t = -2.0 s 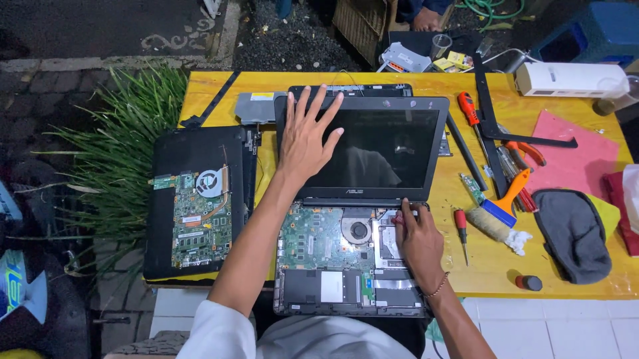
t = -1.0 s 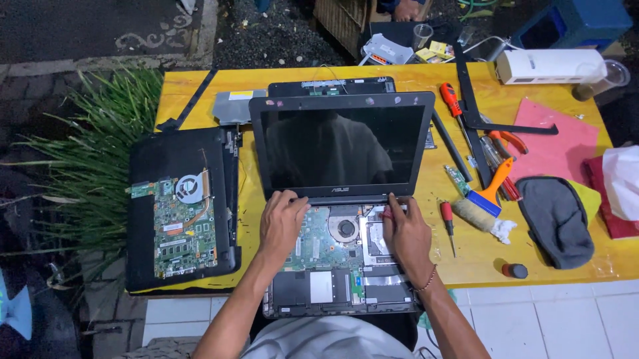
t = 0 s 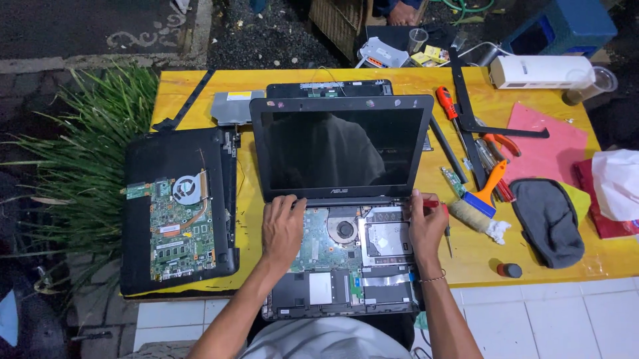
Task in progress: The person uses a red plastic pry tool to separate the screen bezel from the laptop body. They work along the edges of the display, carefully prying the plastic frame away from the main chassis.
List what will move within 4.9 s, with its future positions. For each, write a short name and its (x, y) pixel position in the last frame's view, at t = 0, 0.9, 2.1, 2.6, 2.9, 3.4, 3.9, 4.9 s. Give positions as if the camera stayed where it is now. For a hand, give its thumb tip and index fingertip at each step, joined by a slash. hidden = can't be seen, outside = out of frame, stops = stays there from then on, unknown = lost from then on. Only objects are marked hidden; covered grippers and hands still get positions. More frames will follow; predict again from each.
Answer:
red plastic pry tool: (430, 203) (432, 203) (435, 207) (460, 237) (429, 245) (474, 173) (477, 179) (417, 243)
black plastic hinge cover strip: (344, 201) (341, 202) (341, 204) (352, 230) (361, 233) (343, 226) (199, 215) (246, 196)
black plastic hinge cover strip: (447, 149) (447, 149) (447, 149) (447, 149) (447, 149) (447, 149) (456, 141) (354, 214)
left hand: (301, 210)/(304, 204) (273, 214)/(278, 202) (288, 210)/(278, 207) (294, 226)/(294, 218) (308, 228)/(307, 220) (285, 229)/(283, 223) (181, 263)/(181, 267) (251, 245)/(257, 225)
right hand: (418, 191)/(411, 200) (421, 187)/(411, 196) (426, 190)/(411, 202) (458, 222)/(427, 230) (411, 237)/(403, 237) (466, 174)/(471, 178) (475, 187)/(478, 177) (410, 237)/(401, 221)

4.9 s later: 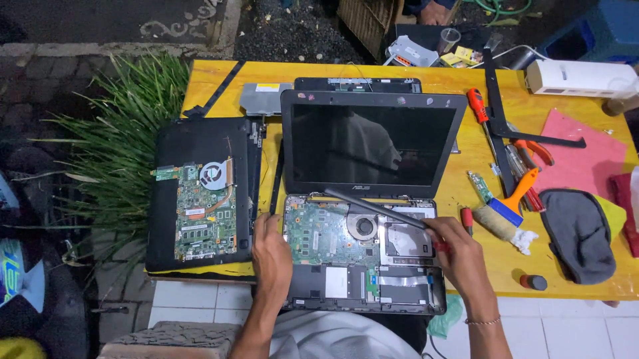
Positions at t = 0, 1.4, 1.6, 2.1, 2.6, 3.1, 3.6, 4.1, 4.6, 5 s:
red plastic pry tool: (439, 245) (416, 216) (403, 230) (439, 212) (430, 210) (423, 214) (421, 214) (423, 215) (418, 200) (363, 200)
black plastic hinge cover strip: (379, 209) (360, 196) (362, 188) (398, 181) (375, 196) (370, 197) (365, 197) (361, 197) (357, 196) (352, 195)
left hand: (272, 234)/(279, 215) (311, 202)/(312, 191) (345, 211)/(338, 188) (351, 206)/(360, 198) (339, 207)/(347, 196) (336, 204)/(344, 196) (330, 203)/(332, 195) (309, 203)/(308, 200) stops
right hand: (432, 239)/(423, 222) (410, 217)/(402, 202) (386, 222)/(381, 211) (418, 197)/(435, 166) (413, 201)/(415, 189) (412, 207)/(414, 198) (413, 210)/(411, 198) (412, 208)/(411, 199) (414, 196)/(393, 198) (356, 200)/(353, 198)

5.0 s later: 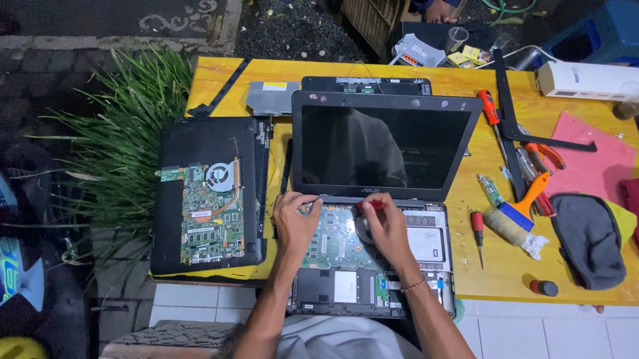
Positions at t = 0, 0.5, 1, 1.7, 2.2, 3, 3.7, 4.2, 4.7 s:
red plastic pry tool: (373, 204) (370, 201) (362, 204) (440, 210) (448, 207) (447, 206) (446, 206) (453, 197) (448, 190)
left hand: (320, 203)/(316, 199) (319, 202)/(316, 200) (320, 201)/(313, 197) (322, 200)/(290, 167) stops
right hand: (366, 205)/(362, 202) (358, 201)/(357, 198) (352, 201)/(350, 199) (427, 207)/(433, 201) (424, 208)/(437, 201) (468, 189)/(460, 194) (461, 195)/(449, 200) (437, 194)/(442, 193) (435, 187)/(433, 195)

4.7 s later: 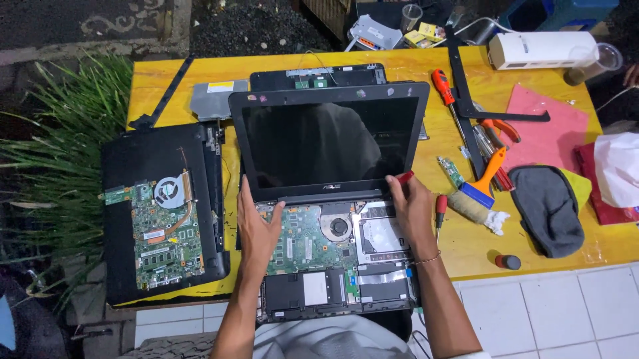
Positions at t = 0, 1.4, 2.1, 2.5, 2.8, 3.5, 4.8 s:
red plastic pry tool: (405, 177) (403, 178) (398, 183) (342, 195) (337, 195) (339, 198) (299, 208)
left hand: (280, 203)/(241, 172) (321, 197)/(310, 187) (316, 195)/(248, 162) (317, 196)/(250, 163) (317, 195)/(252, 162) (280, 197)/(233, 158) (281, 199)/(245, 174)
right hand: (392, 176)/(392, 184) (388, 178)/(389, 192) (384, 182)/(386, 188) (344, 201)/(344, 192) (341, 199)/(337, 192) (341, 200)/(339, 196) (305, 206)/(300, 201)

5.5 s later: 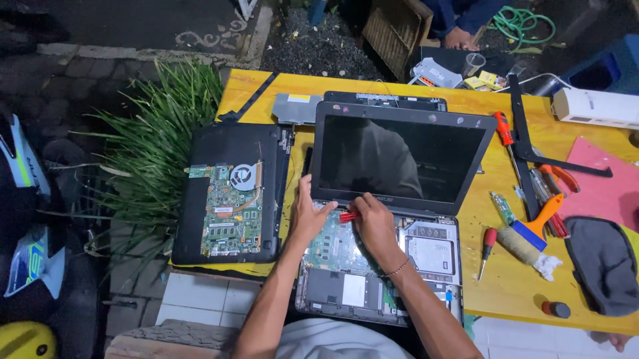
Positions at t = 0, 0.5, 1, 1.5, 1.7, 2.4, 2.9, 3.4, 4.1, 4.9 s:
red plastic pry tool: (347, 216) (344, 222) (344, 218) (342, 216) (342, 215) (444, 222) (454, 214) (483, 221) (464, 217) (453, 197)
right hand: (353, 213)/(351, 210) (346, 216)/(342, 208) (349, 214)/(344, 205) (349, 216)/(343, 207) (350, 215)/(344, 206) (437, 221)/(438, 215) (450, 215)/(447, 212) (471, 213)/(458, 216) (447, 210)/(444, 213) (442, 196)/(439, 210)

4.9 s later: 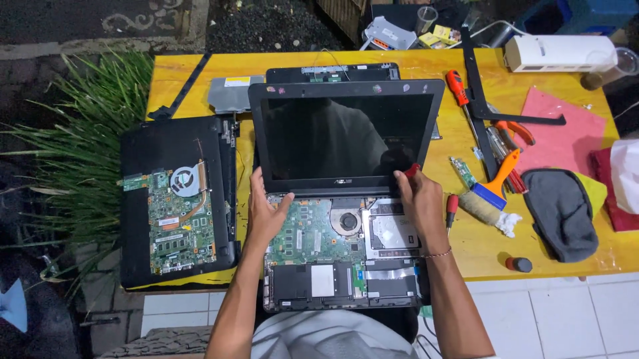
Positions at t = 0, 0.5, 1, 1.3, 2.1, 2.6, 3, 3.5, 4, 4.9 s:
red plastic pry tool: (410, 172) (404, 173) (405, 173) (408, 179) (395, 194) (371, 193) (362, 171) (405, 184) (407, 192) (414, 186)
left hand: (292, 194)/(261, 167) (293, 195)/(260, 167) (296, 194)/(255, 156) (296, 193)/(254, 160) (295, 195)/(254, 164) (294, 194)/(253, 162) (295, 193)/(254, 163) (294, 194)/(254, 165) (299, 192)/(255, 168) (298, 194)/(295, 190)
right hand: (399, 172)/(398, 186) (392, 177)/(395, 191) (390, 180)/(396, 193) (394, 182)/(398, 193) (377, 193)/(376, 194) (356, 194)/(358, 195) (349, 177)/(355, 189) (398, 181)/(388, 180) (398, 198)/(401, 190) (403, 190)/(409, 188)

